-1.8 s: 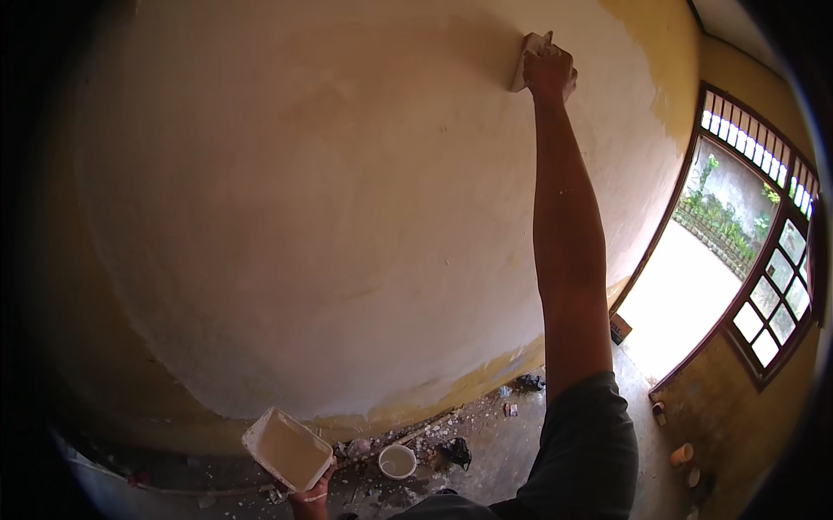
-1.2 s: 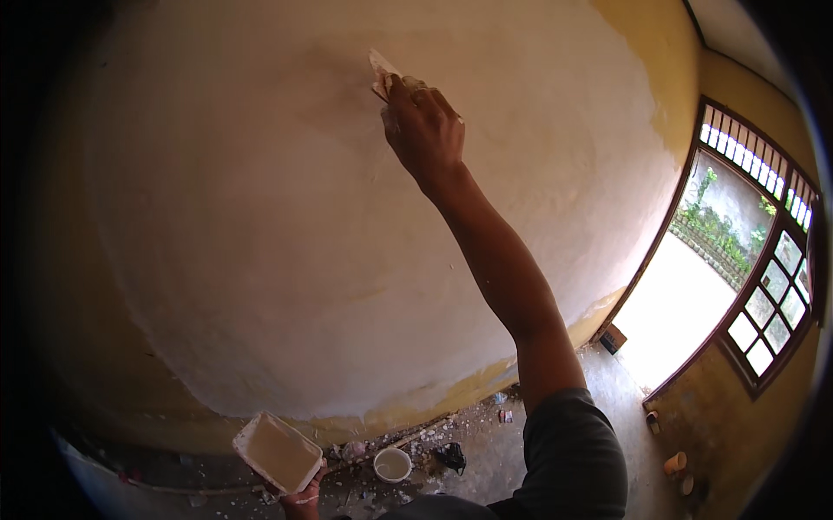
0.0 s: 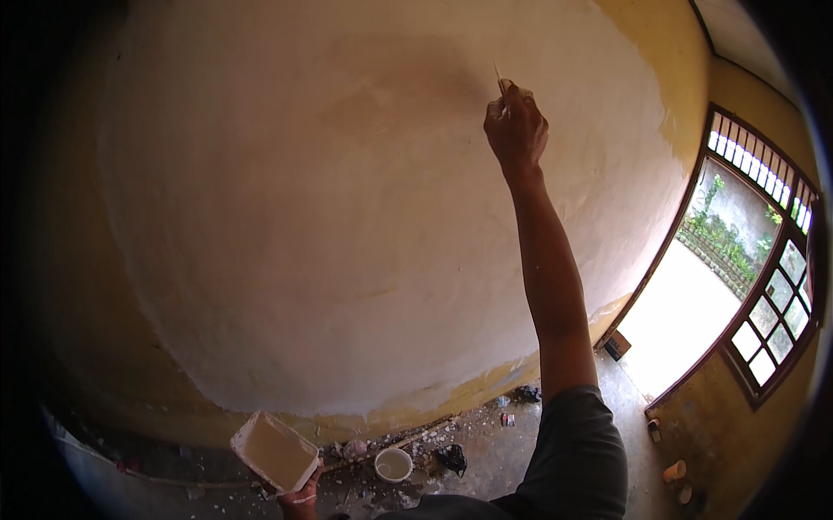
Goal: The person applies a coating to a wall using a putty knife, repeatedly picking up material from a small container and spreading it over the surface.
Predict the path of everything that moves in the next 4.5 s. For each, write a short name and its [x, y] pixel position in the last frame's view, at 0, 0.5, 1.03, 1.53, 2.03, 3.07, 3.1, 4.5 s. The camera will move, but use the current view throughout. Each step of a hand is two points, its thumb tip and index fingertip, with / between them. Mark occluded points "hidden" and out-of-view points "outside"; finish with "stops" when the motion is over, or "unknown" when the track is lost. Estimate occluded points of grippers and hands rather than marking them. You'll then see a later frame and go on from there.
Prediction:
wide putty knife: [501, 86] [551, 104] [403, 195] [547, 57] [473, 125] [511, 163] [511, 158] [508, 146]
right hand: [502, 99]/[504, 85] [551, 102]/[557, 102] [431, 188]/[421, 176] [556, 73]/[554, 56] [488, 153]/[482, 138] [509, 181]/[513, 171] [509, 171]/[513, 165] [501, 161]/[510, 155]

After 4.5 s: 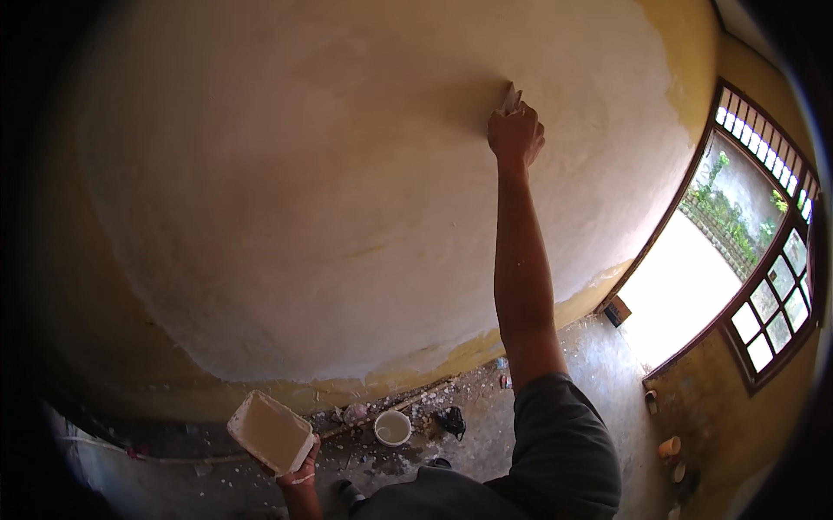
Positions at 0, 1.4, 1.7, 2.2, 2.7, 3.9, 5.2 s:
wide putty knife: [509, 101] [281, 385] [305, 378] [383, 341] [480, 240] [548, 99] [538, 163]
rectangular plastic container of coating: [271, 433] [287, 412] [305, 401] [334, 375] [313, 396] [276, 435] [277, 435]
left hand: [258, 449]/[273, 424] [261, 411]/[269, 377] [278, 394]/[293, 367] [301, 371]/[337, 339] [281, 403]/[312, 375] [255, 444]/[277, 422] [261, 445]/[281, 426]
right hand: [501, 117]/[511, 111] [292, 397]/[288, 371] [308, 390]/[311, 361] [388, 342]/[391, 321] [503, 241]/[497, 236] [558, 95]/[562, 101] [549, 160]/[547, 158]

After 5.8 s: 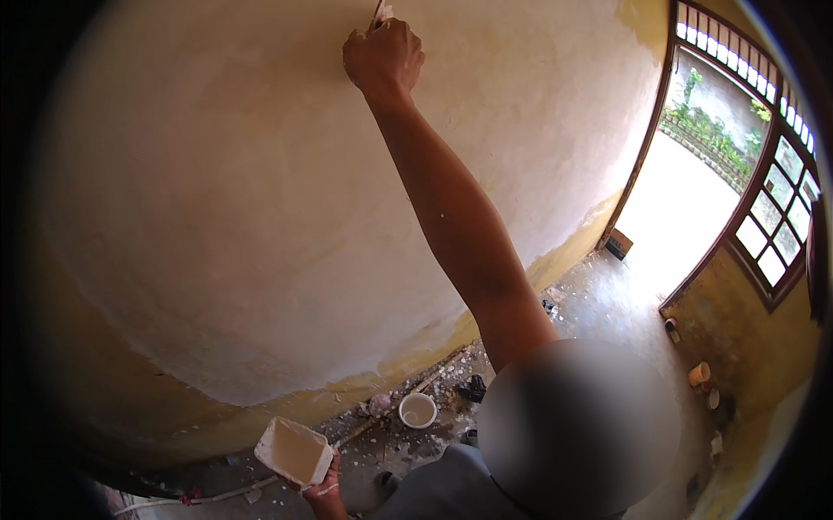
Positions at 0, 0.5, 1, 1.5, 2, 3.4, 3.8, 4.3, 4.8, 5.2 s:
wide putty knife: [379, 17] [495, 15] [472, 93] [452, 11] [497, 131] [463, 145] [445, 164] [480, 192] [484, 160] [511, 258]
rectangular plastic container of coating: [293, 452] [297, 449] [295, 447] [297, 447] [300, 448] [298, 450] [295, 452] [299, 447] [316, 441] [350, 434]
left hand: [276, 466]/[288, 440] [278, 464]/[291, 437] [280, 464]/[296, 438] [281, 464]/[295, 436] [284, 465]/[299, 439] [281, 465]/[296, 440] [279, 466]/[290, 442] [281, 461]/[293, 434] [303, 459]/[312, 429] [337, 452]/[348, 422]
right hand: [365, 40]/[379, 35] [513, 12]/[507, 12] [485, 110]/[475, 96] [443, 26]/[455, 23] [502, 131]/[506, 126] [467, 149]/[473, 140] [447, 186]/[451, 170] [480, 188]/[485, 186] [477, 173]/[484, 166] [517, 257]/[517, 254]

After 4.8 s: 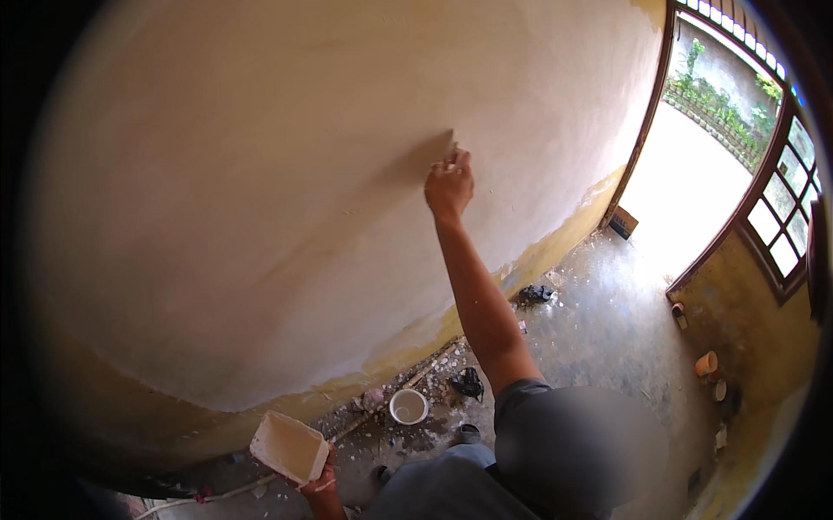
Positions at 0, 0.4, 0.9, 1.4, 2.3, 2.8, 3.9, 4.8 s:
wide putty knife: [450, 148] [500, 250] [498, 196] [321, 241] [369, 265] [457, 9] [377, 25] outside
rectangular plastic container of coating: [289, 448] [319, 444] [329, 430] [317, 434] [297, 435] [311, 424] stops
left hand: [276, 466]/[286, 436] [305, 462]/[317, 432] [312, 450]/[326, 422] [299, 460]/[311, 426] [280, 450]/[295, 423] [297, 441]/[312, 413] [295, 450]/[309, 421] [301, 450]/[315, 419]
right hand: [442, 164]/[451, 155] [507, 250]/[507, 245] [503, 202]/[506, 195] [320, 273]/[326, 249] [379, 263]/[381, 250] [453, 55]/[454, 22] [383, 32]/[395, 24] [452, 6]/[463, 9]

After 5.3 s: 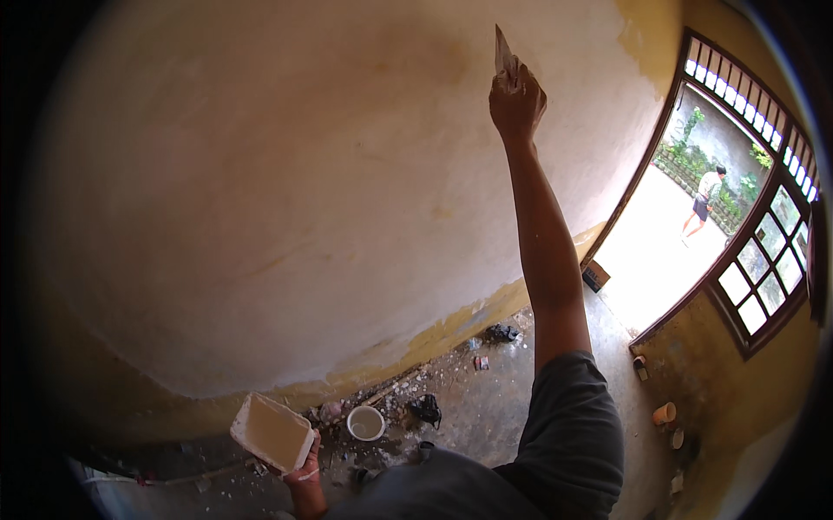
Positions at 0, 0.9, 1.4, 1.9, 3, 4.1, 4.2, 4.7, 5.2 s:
wide putty knife: [504, 57] [429, 78] [511, 103] [498, 83] [469, 41] [394, 111] [383, 122] [405, 271] [544, 81]
rectangular plastic container of coating: [272, 433] [270, 436] [284, 424] [300, 425] [308, 429] [317, 426] [317, 427] [320, 426] [305, 433]
left hand: [262, 450]/[275, 424] [257, 455]/[272, 426] [274, 439]/[288, 414] [294, 448]/[302, 420] [297, 451]/[302, 414] [302, 445]/[308, 410] [303, 447]/[306, 410] [303, 448]/[313, 412] [290, 452]/[301, 423]
right hand: [499, 76]/[506, 66] [434, 98]/[436, 87] [515, 124]/[509, 108] [490, 102]/[497, 88] [462, 30]/[459, 21] [401, 29]/[397, 22] [381, 104]/[378, 99] [418, 272]/[408, 264] [546, 84]/[546, 74]

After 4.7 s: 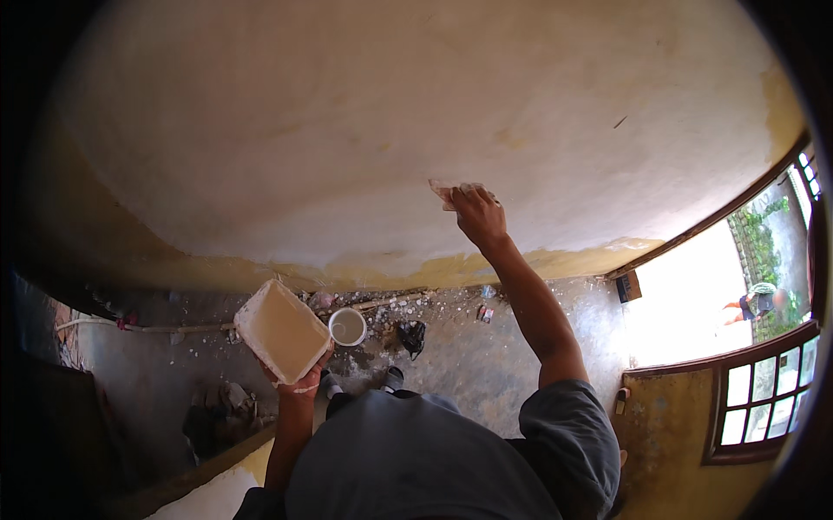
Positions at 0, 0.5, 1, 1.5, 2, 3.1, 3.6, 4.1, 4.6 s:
wide putty knife: [446, 194] [684, 70] [596, 163] [475, 210] [416, 301] [285, 295] [307, 282] [282, 298] [280, 303]
rectangular plastic container of coating: [282, 331] [269, 330] [282, 328] [288, 329] [320, 323] [280, 316] [289, 307] [296, 309] [297, 310]
left hand: [256, 349]/[282, 313] [246, 345]/[270, 317] [256, 346]/[284, 315] [267, 347]/[292, 320] [297, 333]/[326, 309] [255, 307]/[285, 287] [261, 297]/[290, 280] [270, 294]/[295, 276] [270, 304]/[295, 280]
right hand: [461, 201]/[453, 187] [686, 74]/[689, 64] [593, 171]/[597, 160] [471, 220]/[476, 212] [424, 309]/[427, 301] [286, 306]/[300, 274] [311, 291]/[323, 256] [287, 310]/[282, 274] [285, 309]/[284, 274]

